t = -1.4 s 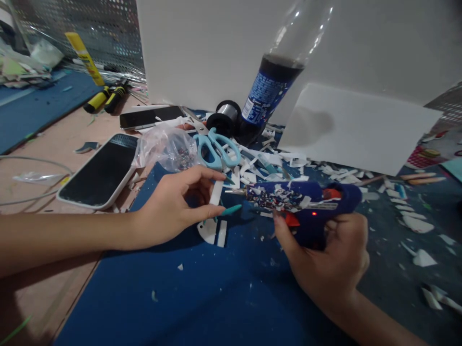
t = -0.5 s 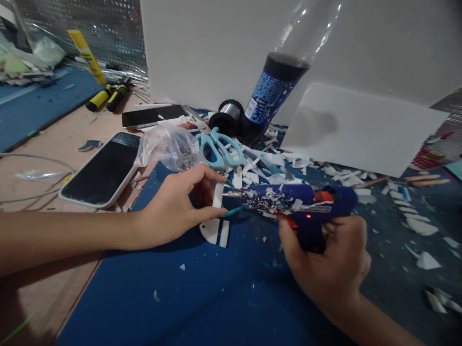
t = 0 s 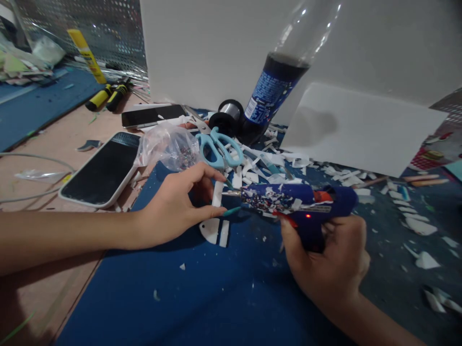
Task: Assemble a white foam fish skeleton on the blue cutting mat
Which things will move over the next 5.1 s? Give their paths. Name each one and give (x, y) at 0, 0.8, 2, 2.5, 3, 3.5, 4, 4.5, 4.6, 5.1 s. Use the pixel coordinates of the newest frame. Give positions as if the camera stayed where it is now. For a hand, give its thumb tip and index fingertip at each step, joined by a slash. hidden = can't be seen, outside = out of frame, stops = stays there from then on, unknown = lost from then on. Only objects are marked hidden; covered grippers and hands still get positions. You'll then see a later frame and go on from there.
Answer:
blue hot glue gun: (303, 205) (302, 204) (360, 178) (374, 220) stops
white foam rib strip: (218, 194) (216, 193) (216, 186) (217, 191) (213, 184) (217, 192) (217, 206) (250, 228) (248, 235) (246, 230)
left hand: (225, 208)/(223, 183) (225, 207)/(219, 184) (220, 195)/(224, 172) (223, 202)/(225, 177) (221, 195)/(220, 172) (226, 203)/(230, 173) (227, 221)/(241, 184) (231, 252)/(231, 175) (229, 263)/(231, 192) (225, 303)/(217, 264)
right hand: (282, 216)/(305, 222) (286, 218)/(307, 227) (338, 190)/(365, 205) (329, 197)/(356, 186) unknown

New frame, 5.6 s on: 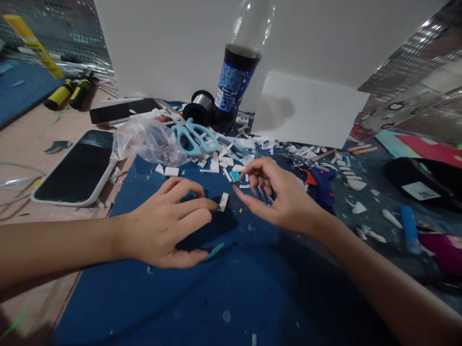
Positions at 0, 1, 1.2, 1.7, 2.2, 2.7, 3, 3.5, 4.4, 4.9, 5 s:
white foam fish head with attached rib: (197, 209) (198, 210) (199, 210) (200, 209) (200, 207) (200, 207) (200, 207) (198, 204) (201, 202) stops
left hand: (206, 245)/(205, 226) (194, 227)/(187, 212) (194, 226)/(186, 212) (195, 225)/(189, 211) (196, 223)/(188, 209) (196, 223)/(190, 211) (197, 223)/(193, 209) (186, 222)/(189, 201) (195, 217)/(192, 201) stops
right hand: (239, 194)/(242, 181) (234, 215)/(230, 193) (234, 215)/(230, 193) (232, 213)/(226, 192) (241, 198)/(246, 211) (228, 208)/(235, 215) (227, 206)/(237, 209) (231, 209)/(230, 206) (235, 207)/(232, 202) stops

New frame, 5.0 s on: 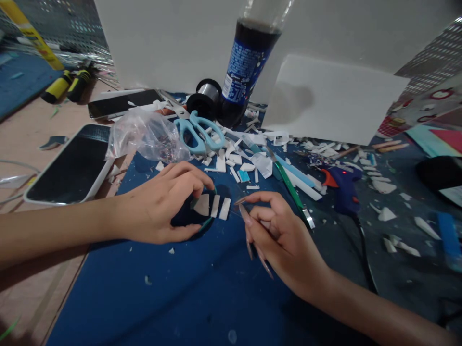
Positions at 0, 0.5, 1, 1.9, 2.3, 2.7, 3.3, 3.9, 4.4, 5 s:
left hand: (201, 220)/(194, 204) (200, 220)/(199, 202) (200, 219)/(201, 200) (193, 221)/(198, 195) (194, 220)/(199, 196) (193, 218)/(198, 197) (194, 218)/(199, 198) stops
right hand: (245, 212)/(242, 206) (242, 210)/(242, 204) (243, 211)/(243, 201) (226, 222)/(236, 188) (224, 223)/(232, 189) (225, 222)/(233, 188) (225, 222)/(232, 190) (225, 223)/(237, 187) (231, 224)/(242, 192) (232, 224)/(241, 193)

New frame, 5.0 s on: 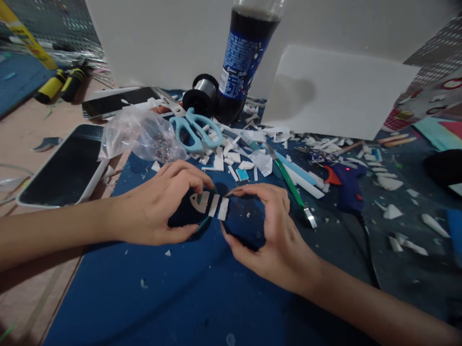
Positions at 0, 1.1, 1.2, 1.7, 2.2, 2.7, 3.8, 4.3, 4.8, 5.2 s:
blue hot glue gun: (347, 181) (347, 181) (347, 181) (347, 181) (347, 181) (347, 181) (347, 181) (347, 181) (352, 172) (356, 165)
white foam rib strip: hidden hidden hidden hidden hidden hidden (211, 223) (213, 219) (200, 206) (195, 189)
left hand: (196, 221)/(199, 199) (197, 220)/(200, 199) (197, 221)/(200, 199) (196, 220)/(201, 198) (194, 221)/(201, 196) (193, 220)/(199, 198) (215, 234)/(225, 200) (215, 231)/(217, 204) (204, 223)/(204, 192) (197, 200)/(198, 176)
right hand: (230, 225)/(238, 193) (231, 225)/(239, 195) (231, 225)/(238, 195) (231, 224)/(238, 195) (236, 222)/(245, 192) (242, 186)/(249, 173) (224, 237)/(236, 212) (223, 232)/(237, 212) unknown

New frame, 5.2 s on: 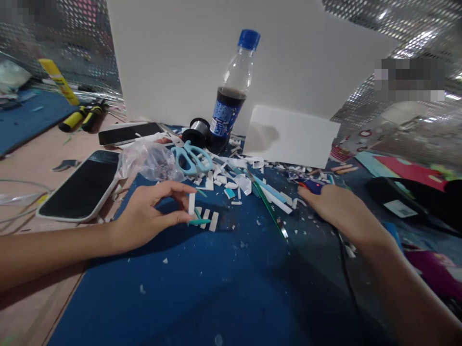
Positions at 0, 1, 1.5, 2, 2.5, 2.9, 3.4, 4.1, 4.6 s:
blue hot glue gun: (312, 187) (268, 200) (266, 199) (266, 198) (264, 199) (292, 182) (296, 189) (302, 201) (302, 201)
left hand: (193, 211)/(194, 193) (198, 218)/(192, 204) (196, 217)/(193, 200) (196, 215)/(192, 202) (196, 216)/(187, 206) (191, 207)/(186, 202) (189, 205)/(193, 190) (190, 225)/(202, 197) (191, 221)/(206, 199)
right hand: (296, 186)/(314, 205) (252, 214)/(268, 217) (254, 215)/(264, 213) (256, 214)/(265, 206) (256, 214)/(263, 208) (270, 197)/(290, 200) unknown

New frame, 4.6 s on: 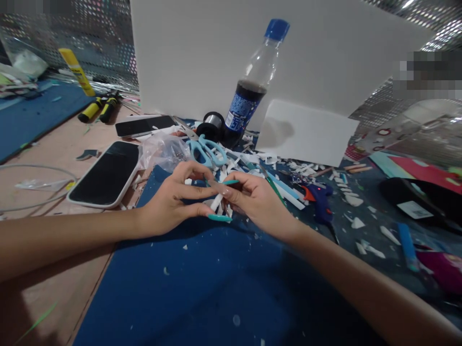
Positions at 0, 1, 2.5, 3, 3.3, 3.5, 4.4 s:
white foam rib strip: (216, 202) (245, 212) (243, 211) (240, 216) stops
left hand: (214, 212)/(229, 192) (224, 285)/(220, 250) (222, 267)/(225, 235) (211, 257)/(214, 251) (209, 256)/(213, 249) (212, 241)/(219, 218) (217, 225)/(219, 201)
right hand: (215, 186)/(223, 195) (243, 201)/(256, 211) (253, 201)/(252, 203) (249, 203)/(249, 206) (252, 203)/(251, 207) (251, 210)/(251, 208) (255, 234)/(255, 234)

